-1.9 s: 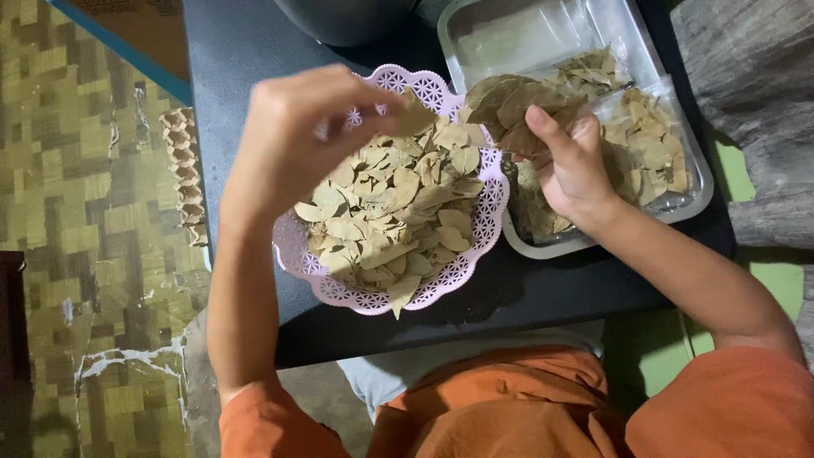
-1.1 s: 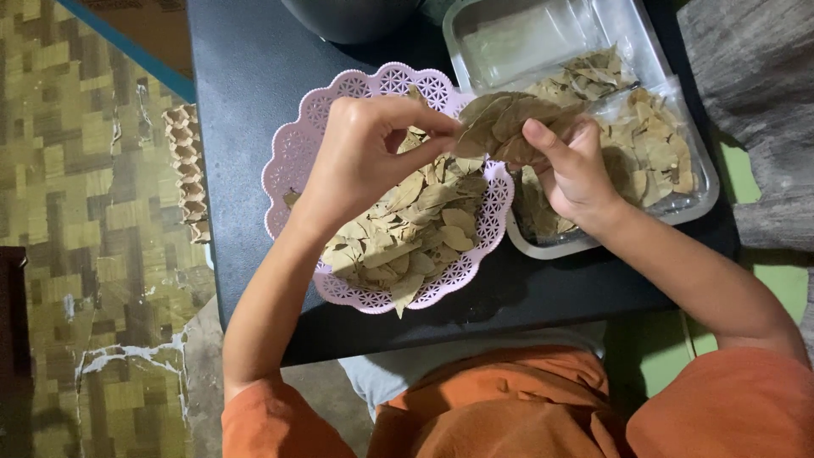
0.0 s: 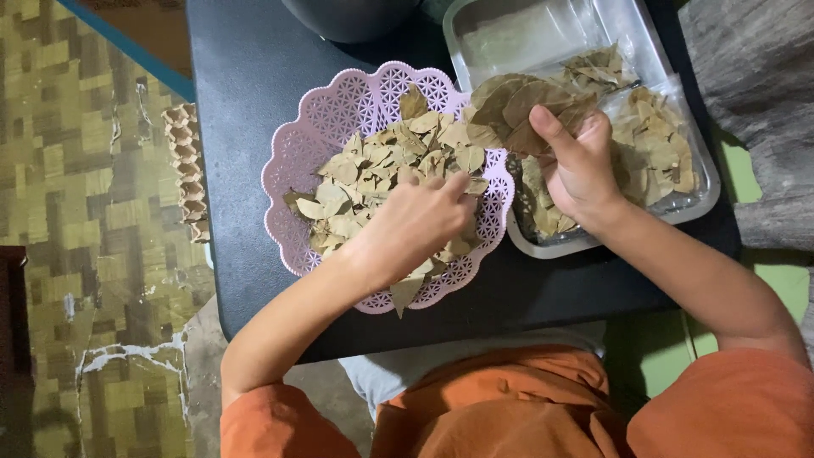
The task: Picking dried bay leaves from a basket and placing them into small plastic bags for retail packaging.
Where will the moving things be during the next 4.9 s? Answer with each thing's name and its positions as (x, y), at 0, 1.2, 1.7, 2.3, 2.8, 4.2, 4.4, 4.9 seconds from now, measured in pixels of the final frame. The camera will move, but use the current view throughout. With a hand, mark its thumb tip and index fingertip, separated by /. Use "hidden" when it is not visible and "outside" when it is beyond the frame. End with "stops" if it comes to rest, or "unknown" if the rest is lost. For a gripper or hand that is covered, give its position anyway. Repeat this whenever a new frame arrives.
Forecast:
lilac scalloped plastic basket of bay leaves: (388, 187) (388, 187) (388, 187) (388, 187) (379, 181) (371, 167) stops
small clear bag packed with bay leaves: (528, 114) (514, 127) (516, 131) (522, 120) stops
left hand: (438, 213)/(456, 211) (451, 133)/(439, 134) (459, 137)/(452, 141) (352, 127)/(335, 52) (308, 93)/(298, 92) (326, 185)/(332, 170) (325, 141)/(334, 142) (337, 96)/(343, 94)
right hand: (536, 111)/(536, 100) (521, 129)/(530, 126) (519, 132)/(534, 139) (529, 122)/(539, 111) (534, 117)/(535, 108) (538, 108)/(536, 100) (532, 115)/(541, 111) (532, 113)/(542, 112)

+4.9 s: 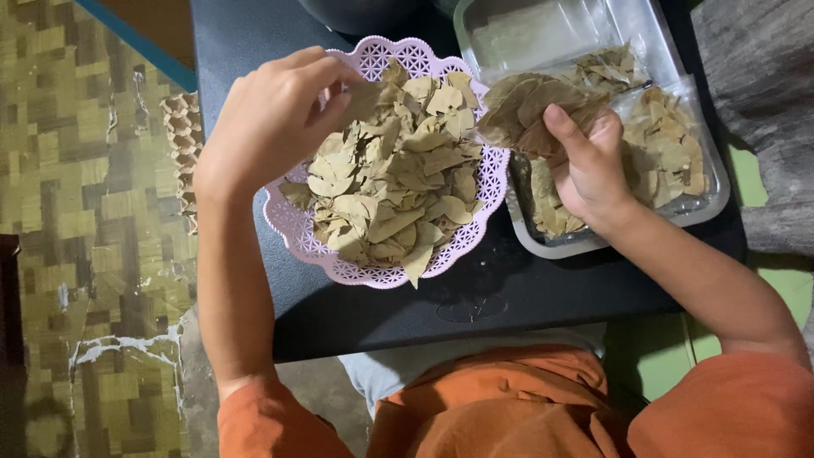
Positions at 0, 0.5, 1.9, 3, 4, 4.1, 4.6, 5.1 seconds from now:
small clear bag packed with bay leaves: (539, 113) (534, 118) (527, 127) (522, 133) (534, 139) (533, 148) (514, 149) (546, 133)
dried bay leaf: (361, 99) (425, 84) (433, 117) (475, 120) hidden hidden hidden hidden
left hand: (349, 89)/(354, 87) (420, 94)/(402, 103) (453, 126)/(452, 106) (450, 123)/(468, 101) (484, 158)/(485, 128) (472, 151)/(471, 144) (459, 155)/(454, 160) (405, 140)/(396, 62)
right hand: (546, 112)/(556, 110) (547, 118)/(554, 116) (539, 128)/(551, 126) (533, 132)/(540, 121) (539, 142)/(541, 128) (541, 154)/(536, 139) (540, 181)/(531, 90) unknown

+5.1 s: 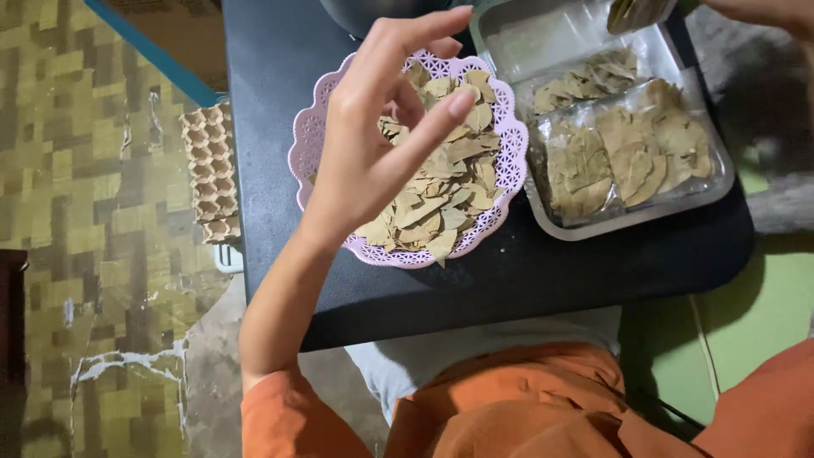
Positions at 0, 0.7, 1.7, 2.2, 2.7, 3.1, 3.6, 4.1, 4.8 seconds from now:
small clear bag packed with bay leaves: (586, 91) (619, 80) stops
small clear plastic bag: hidden hidden hidden hidden (552, 36) (529, 102) (534, 151) (544, 160) (565, 151)
left hand: (469, 92)/(464, 24) (463, 107)/(478, 69) (454, 90)/(465, 55) (443, 82)/(454, 54) (459, 91)/outside (494, 126)/(488, 94) (512, 141)/(500, 100) (515, 150)/(488, 132) (507, 153)/(485, 140)

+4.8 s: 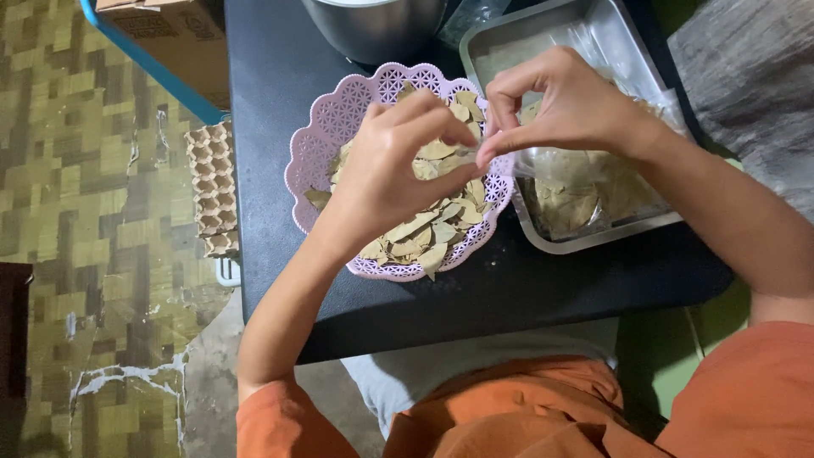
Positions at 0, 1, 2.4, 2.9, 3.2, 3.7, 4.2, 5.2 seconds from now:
small clear plastic bag: (541, 163) (528, 158) (497, 115) (484, 115) (482, 114) (498, 111) (513, 136) (542, 121)
left hand: (486, 165)/(465, 153) (482, 168)/(479, 150) (431, 153)/(493, 118) (426, 158)/(483, 133) (425, 164)/(479, 132) (439, 162)/(479, 116) (473, 206)/(510, 170) (409, 225)/(386, 220)
right hand: (476, 163)/(521, 146) (465, 175)/(514, 140) (538, 65)/(509, 62) (516, 124)/(538, 133) (519, 128)/(554, 131) (575, 35)/(494, 43) (514, 154)/(492, 140) (568, 124)/(548, 95)

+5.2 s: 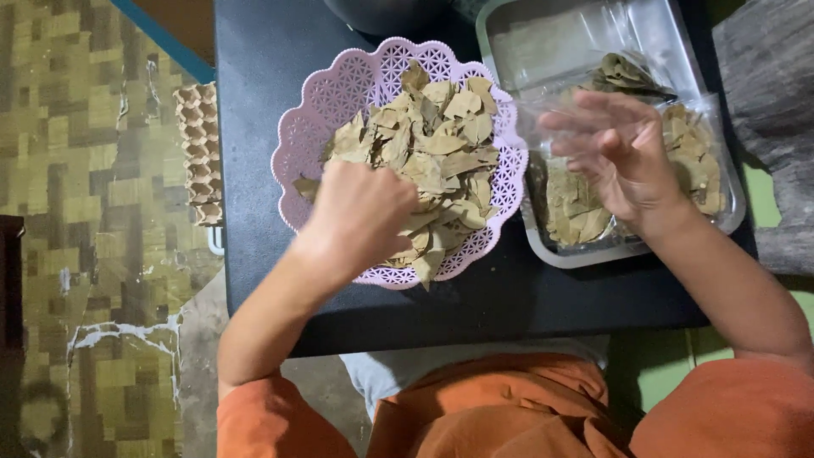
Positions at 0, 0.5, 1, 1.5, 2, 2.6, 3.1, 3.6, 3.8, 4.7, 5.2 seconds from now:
small clear plastic bag: (566, 130) (565, 130) (570, 119) (562, 156) (560, 164) (566, 148) (568, 147) (562, 156) (559, 157) (572, 136) (573, 136)
broad dried bay leaf: hidden (438, 168) (429, 124) (513, 152) (535, 171) (559, 152) (562, 150) (555, 169) (550, 169) (563, 147) (564, 148)
left hand: (406, 228)/(381, 224) (379, 191)/(389, 185) (380, 110)/(416, 95) (477, 148)/(470, 131) (495, 150)/(494, 124) (505, 166)/(536, 113) (518, 185)/(541, 111) (521, 194)/(544, 114) (512, 187)/(538, 113) (356, 173)/(361, 144) (419, 168)/(428, 117)
right hand: (596, 138)/(577, 99) (584, 144)/(564, 99) (569, 125)/(579, 89) (562, 174)/(555, 131) (563, 170)/(560, 134) (574, 163)/(578, 118) (574, 163)/(579, 118) (563, 163)/(570, 118) (564, 163)/(567, 122) (580, 140)/(592, 105) (585, 142)/(592, 101)

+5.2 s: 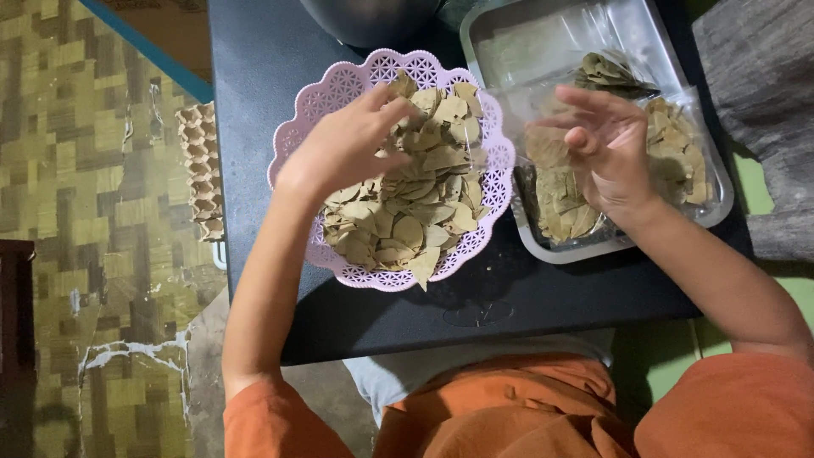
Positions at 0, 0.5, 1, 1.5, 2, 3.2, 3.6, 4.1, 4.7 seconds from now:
small clear plastic bag: (553, 134) (555, 132) (555, 129) (554, 130) (555, 129) (553, 128) (551, 130) (536, 167) (526, 182)
broad dried bay leaf: (546, 145) (547, 143) (547, 141) (548, 142) (549, 140) (543, 139) (543, 142) (515, 176) (513, 200)
narrow dried bay leaf: hidden hidden hidden hidden hidden (435, 96) (450, 112) (509, 149) (524, 172)
left hand: (410, 172)/(415, 123) (413, 213)/(435, 163) (378, 162)/(379, 155) (408, 182)/(400, 181) (375, 201)/(379, 164) (402, 110)/(401, 111) (416, 122)/(400, 128) (477, 168)/(456, 156) (504, 191)/(467, 179)
right hand: (565, 139)/(570, 99) (567, 138)/(568, 92) (569, 132)/(566, 94) (571, 132)/(568, 94) (572, 132)/(567, 91) (562, 134)/(570, 92) (561, 135)/(575, 94) (531, 170)/(538, 129) (511, 193)/(512, 151)

